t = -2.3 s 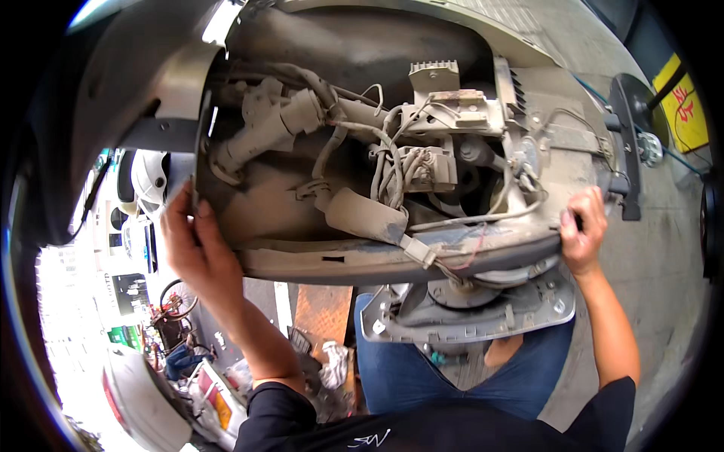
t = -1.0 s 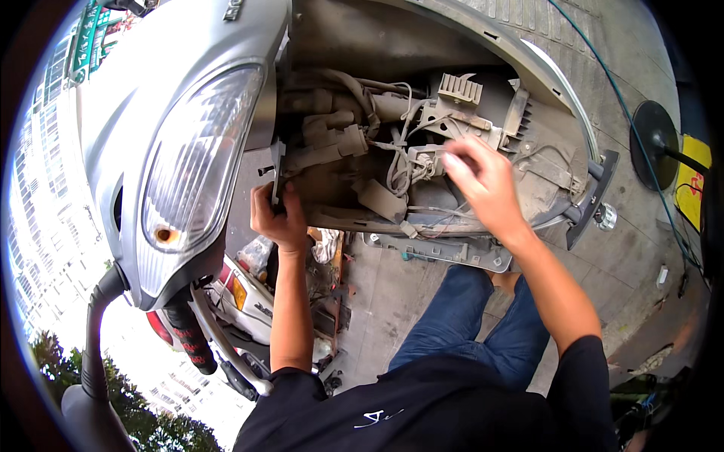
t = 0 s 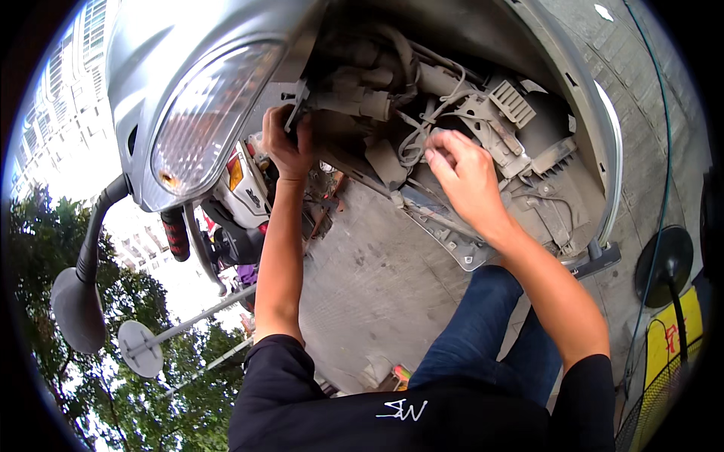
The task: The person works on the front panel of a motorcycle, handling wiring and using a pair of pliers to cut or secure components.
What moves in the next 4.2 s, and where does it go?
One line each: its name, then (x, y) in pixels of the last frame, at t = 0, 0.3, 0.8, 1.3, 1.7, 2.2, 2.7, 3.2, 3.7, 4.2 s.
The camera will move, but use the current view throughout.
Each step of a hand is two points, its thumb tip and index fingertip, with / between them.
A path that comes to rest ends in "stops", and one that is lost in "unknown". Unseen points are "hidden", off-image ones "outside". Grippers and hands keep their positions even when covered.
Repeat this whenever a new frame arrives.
dusty wiring harness with connector sleeve: (380, 156) (380, 156) (380, 156) (384, 161) (369, 150) (381, 160) (390, 161) (401, 158) (402, 154) (424, 137)
left hand: (304, 116)/(295, 110) (353, 161)/(336, 143) (370, 149)/(368, 138) (410, 209)/(407, 201) (370, 146)/(366, 132) (357, 135)/(358, 121) (380, 143)/(374, 130) (382, 121)/(385, 109) (380, 124)/(388, 114) (406, 104)/(410, 101)
right hand: (433, 155)/(433, 149) (398, 163)/(393, 152) (436, 233)/(435, 224) (423, 223)/(423, 214) (384, 157)/(387, 136) (395, 177)/(397, 150) (405, 168)/(400, 151) (412, 147)/(411, 131) (393, 119)/(407, 105) (400, 108)/(407, 104)

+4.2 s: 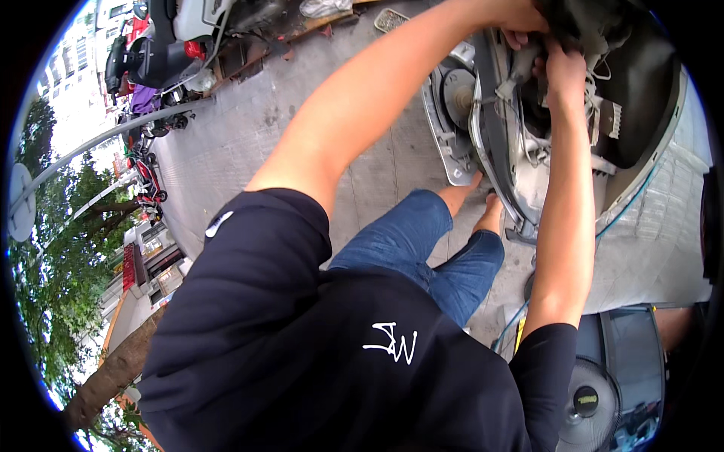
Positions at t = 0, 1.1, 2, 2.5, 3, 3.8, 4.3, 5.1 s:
dusty wiring harness with connector sleeve: (526, 59) (537, 66) (537, 69) (541, 67) (540, 61) (524, 57) (530, 60) (529, 61)
left hand: (527, 25)/(526, 25) (553, 45)/(555, 46) (562, 57)/(552, 53) (550, 45)/(543, 43) (558, 54)/(565, 53) (533, 58)/(518, 44) (542, 49)/(531, 56) (549, 57)/(553, 58)
right hand: (547, 31)/(541, 30) (573, 52)/(570, 53) (568, 75)/(562, 73) (552, 75)/(549, 66) (586, 75)/(583, 67) (578, 64)/(568, 56) (592, 63)/(579, 58) (594, 68)/(595, 68)

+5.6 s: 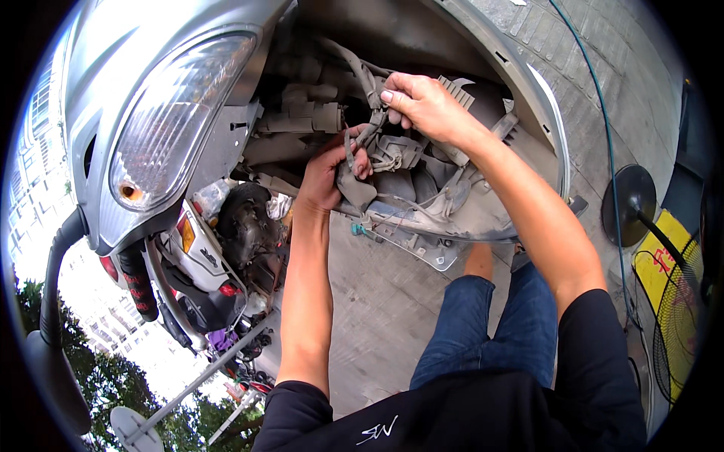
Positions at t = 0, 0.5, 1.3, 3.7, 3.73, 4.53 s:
left hand: (351, 143)/(370, 129) (348, 146)/(353, 126) (350, 193)/(333, 192) unknown
right hand: (383, 95)/(386, 100) (443, 176)/(439, 173) (673, 195)/(664, 191) unknown

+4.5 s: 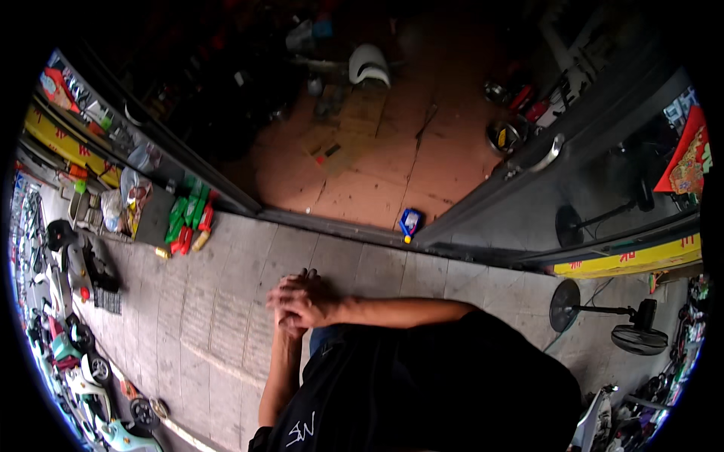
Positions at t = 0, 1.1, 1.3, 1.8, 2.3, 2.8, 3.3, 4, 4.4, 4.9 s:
black-handled scissors: hidden (642, 94) (642, 94) (642, 100) (642, 106) hidden hidden (506, 84) (496, 91) (441, 99)
left hand: (281, 288)/(297, 277) (368, 118)/(366, 122) (423, 71)/(421, 74) (582, 75)/(583, 79) (640, 114)/(639, 116) (625, 124)/(622, 127) (602, 106)/(598, 109) (502, 85)/(498, 88) (500, 96)/(496, 96) (511, 152)/(509, 153)
right hand: (288, 316)/(276, 299) (461, 139)/(460, 141) (476, 159)/(472, 162) (486, 176)/(483, 177) (469, 168)/(466, 165) (476, 138)/(472, 140) (471, 131)/(465, 134) (511, 92)/(516, 93) (488, 90)/(495, 97) (449, 93)/(442, 97)

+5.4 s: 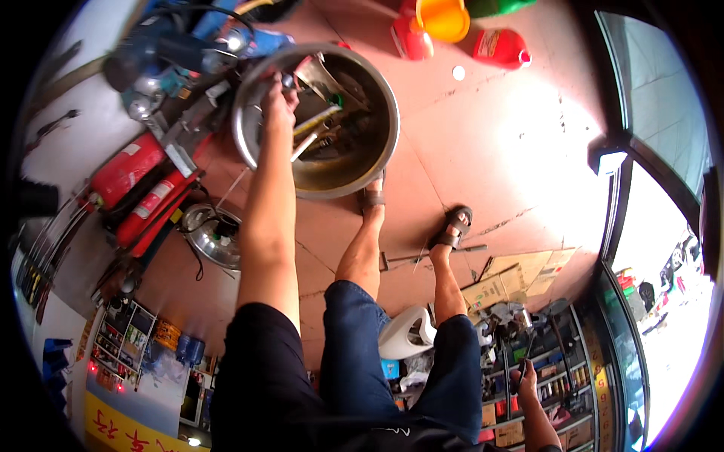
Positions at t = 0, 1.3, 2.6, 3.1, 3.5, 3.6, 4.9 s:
roll of black electrical tape: (287, 81) (649, 238) hidden hidden hidden hidden hidden
left hand: (277, 74)/(283, 75) (640, 214)/(634, 201) unknown
right hand: (512, 372)/(518, 361) (582, 308)/(583, 301) unknown

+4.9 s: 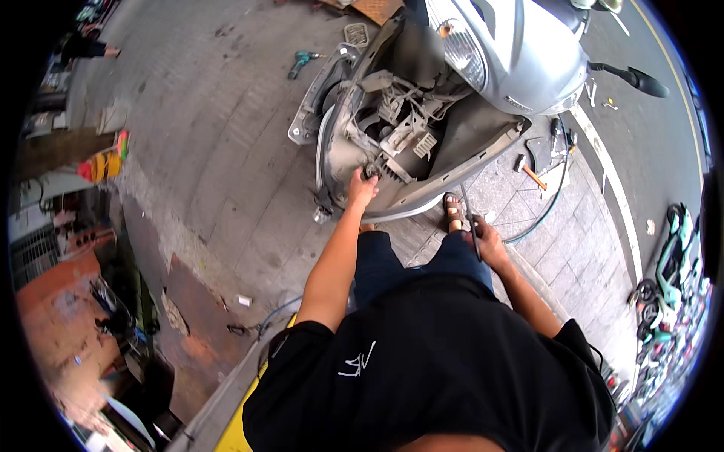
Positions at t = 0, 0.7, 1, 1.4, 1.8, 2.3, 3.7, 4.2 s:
black-handled scissors: (471, 223) (427, 227) (460, 168) (453, 138) (453, 129) (450, 126) (447, 121) (446, 142)
left hand: (377, 175)/(362, 165) (420, 97)/(423, 95) (430, 107)/(424, 98) (425, 105)/(425, 98) stops
right hand: (464, 232)/(471, 216) (419, 241)/(431, 223) (448, 178)/(457, 163) (446, 143)/(455, 136) (449, 136)/(455, 140) (444, 132)/(451, 130) (439, 124)/(449, 133) (450, 137)/(438, 148)

